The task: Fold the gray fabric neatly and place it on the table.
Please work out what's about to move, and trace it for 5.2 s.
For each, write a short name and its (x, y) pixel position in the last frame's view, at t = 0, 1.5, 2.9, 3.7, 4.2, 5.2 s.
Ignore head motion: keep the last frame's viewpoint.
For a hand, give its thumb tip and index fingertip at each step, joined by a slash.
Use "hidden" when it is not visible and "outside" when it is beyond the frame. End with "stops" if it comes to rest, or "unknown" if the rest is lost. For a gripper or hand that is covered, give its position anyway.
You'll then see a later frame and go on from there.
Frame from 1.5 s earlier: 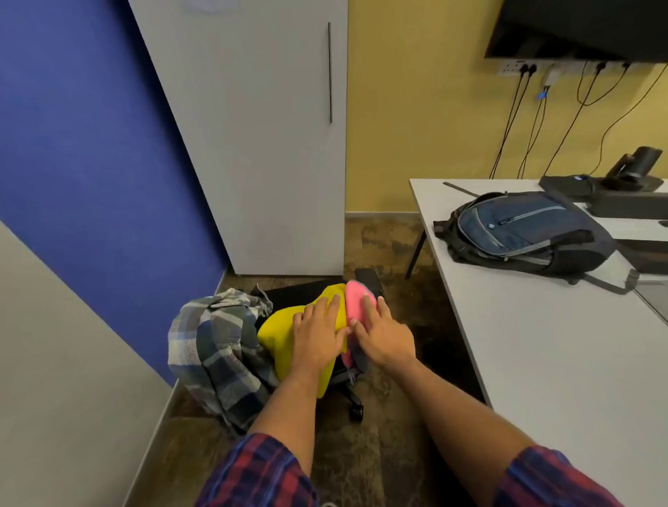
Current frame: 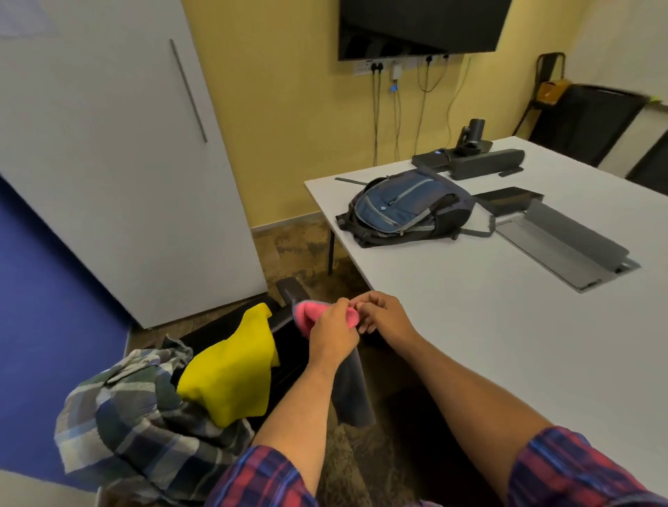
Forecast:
gray and pink two-sided cloth: (339, 353) (584, 492) (623, 490) (630, 488) stops
left hand: (352, 326)/(356, 314) (553, 361)/(561, 373) (550, 455)/(578, 416) (549, 476)/(586, 433) (548, 469)/(589, 438) (553, 497)/(578, 447)
right hand: (361, 307)/(353, 308) outside outside outside outside outside/(645, 506)

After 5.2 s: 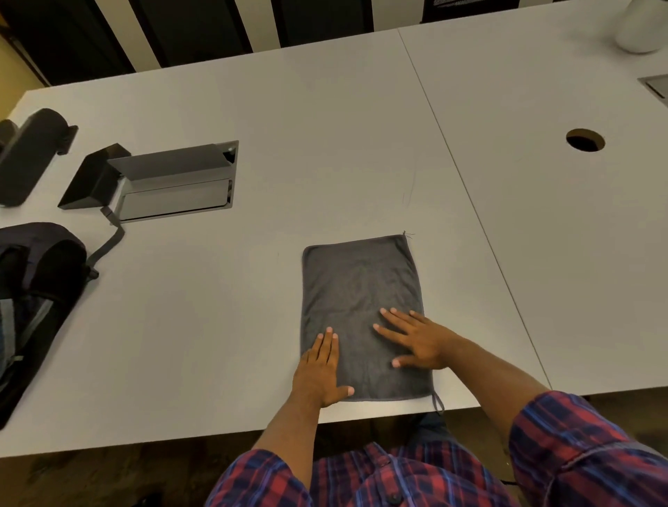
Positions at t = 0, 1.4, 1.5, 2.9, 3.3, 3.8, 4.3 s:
gray and pink two-sided cloth: (364, 318) (364, 318) (364, 318) (364, 318) (360, 314) (358, 307) (356, 291)
left hand: (355, 387)/(332, 332) (343, 285)/(309, 247) (342, 285)/(305, 245) (340, 348)/(329, 331) (329, 401)/(318, 371) (343, 394)/(333, 367) (336, 353)/(326, 346)
right hand: (391, 362)/(377, 323) (373, 279)/(385, 232) (375, 269)/(389, 229) (413, 345)/(397, 326) (424, 404)/(411, 374) (405, 360)/(406, 354) (393, 291)/(395, 292)

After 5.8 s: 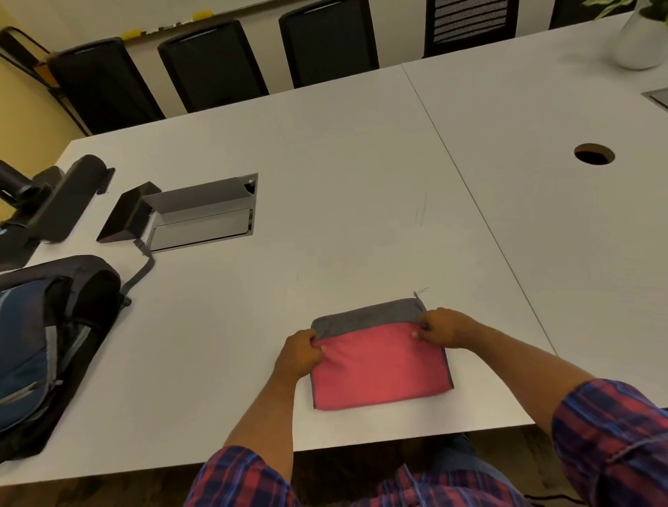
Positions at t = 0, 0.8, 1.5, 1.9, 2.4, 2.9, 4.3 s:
gray and pink two-sided cloth: (379, 358) (380, 346) stops
left hand: (322, 351)/(317, 355) (311, 333)/(323, 325) (308, 331)/(317, 324) (314, 325)/(313, 317) (361, 352)/(340, 323) (369, 358)/(326, 316) (342, 376)/(337, 345)
right hand: (414, 335)/(429, 338) (415, 308)/(423, 303) (419, 291)/(426, 299) (427, 295)/(430, 306) (400, 326)/(392, 317) (394, 325)/(399, 294) (422, 344)/(435, 339)

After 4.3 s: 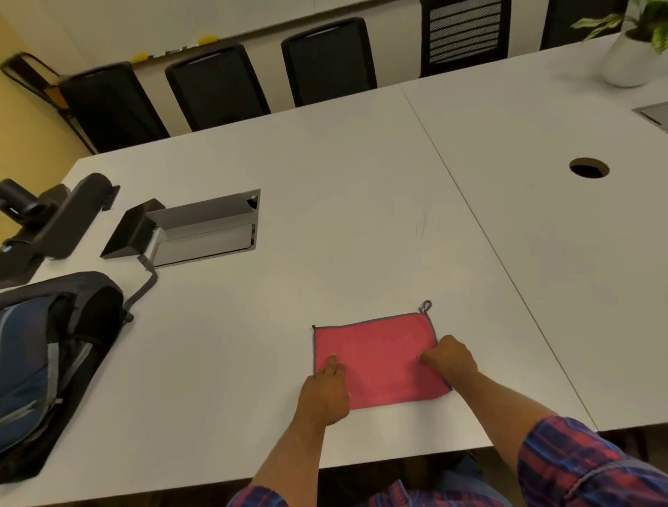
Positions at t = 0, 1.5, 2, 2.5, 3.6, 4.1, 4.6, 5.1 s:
gray and pink two-sided cloth: (380, 361) (342, 361) (340, 363) (342, 366) (342, 366) (342, 366) (308, 370) (239, 386)
left hand: (346, 393)/(340, 361) (312, 359)/(320, 339) (310, 359)/(316, 347) (338, 394)/(323, 367) (358, 406)/(331, 359) (346, 402)/(333, 364) (315, 395)/(300, 377) (251, 402)/(233, 392)
right hand: (425, 358)/(438, 353) (344, 396)/(340, 391) (347, 404)/(327, 393) (346, 383)/(340, 353) (356, 412)/(353, 347) (359, 378)/(351, 345) (325, 383)/(323, 363) (248, 402)/(250, 381)

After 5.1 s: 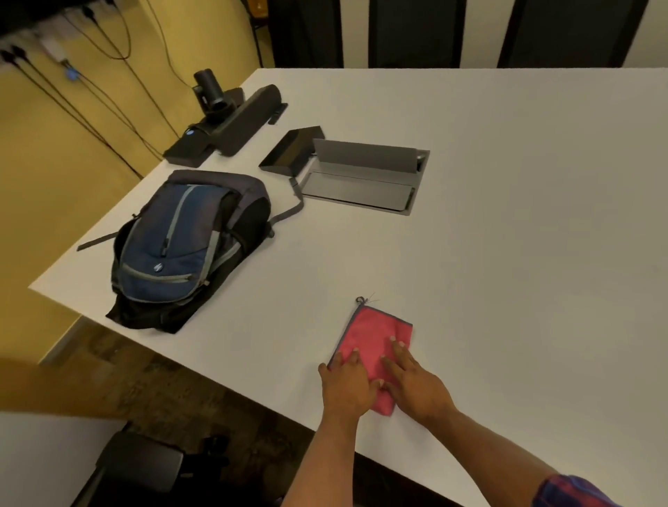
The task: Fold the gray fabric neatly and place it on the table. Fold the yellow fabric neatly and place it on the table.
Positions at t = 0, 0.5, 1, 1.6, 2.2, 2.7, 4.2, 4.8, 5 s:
gray and pink two-sided cloth: (372, 353) (295, 331) (245, 312) (247, 317) stops
left hand: (380, 377)/(359, 354) (319, 371)/(316, 343) (249, 355)/(250, 327) (252, 368)/(244, 336) (245, 384)/(215, 340) outside outside outside outside
right hand: (380, 377)/(379, 352) (309, 343)/(311, 320) (266, 328)/(264, 307) (269, 327)/(271, 292) (281, 328)/(278, 290) (217, 450)/(185, 391) outside outside outside

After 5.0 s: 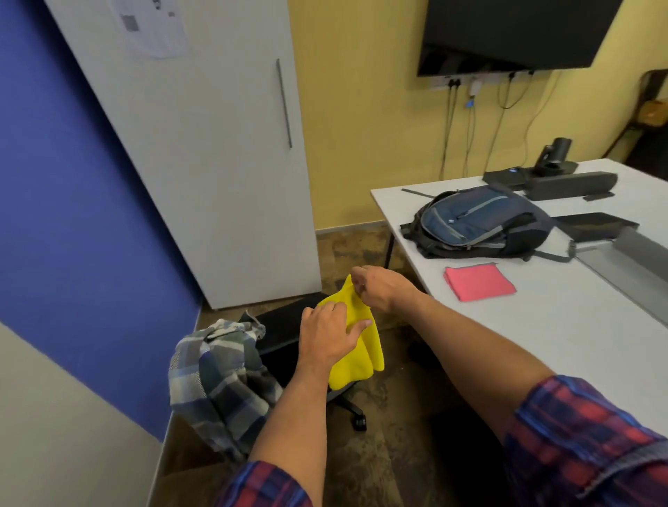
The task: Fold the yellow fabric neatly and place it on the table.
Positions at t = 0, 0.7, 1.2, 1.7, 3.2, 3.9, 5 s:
yellow cloth: (355, 337) (522, 372) (601, 378) (648, 408) (621, 420) (618, 424) (640, 440)
left hand: (370, 322)/(341, 327) (537, 347)/(505, 331) (641, 325)/(639, 330) outside outside outside outside
right hand: (363, 287)/(360, 286) (541, 306)/(538, 304) outside outside outside outside outside

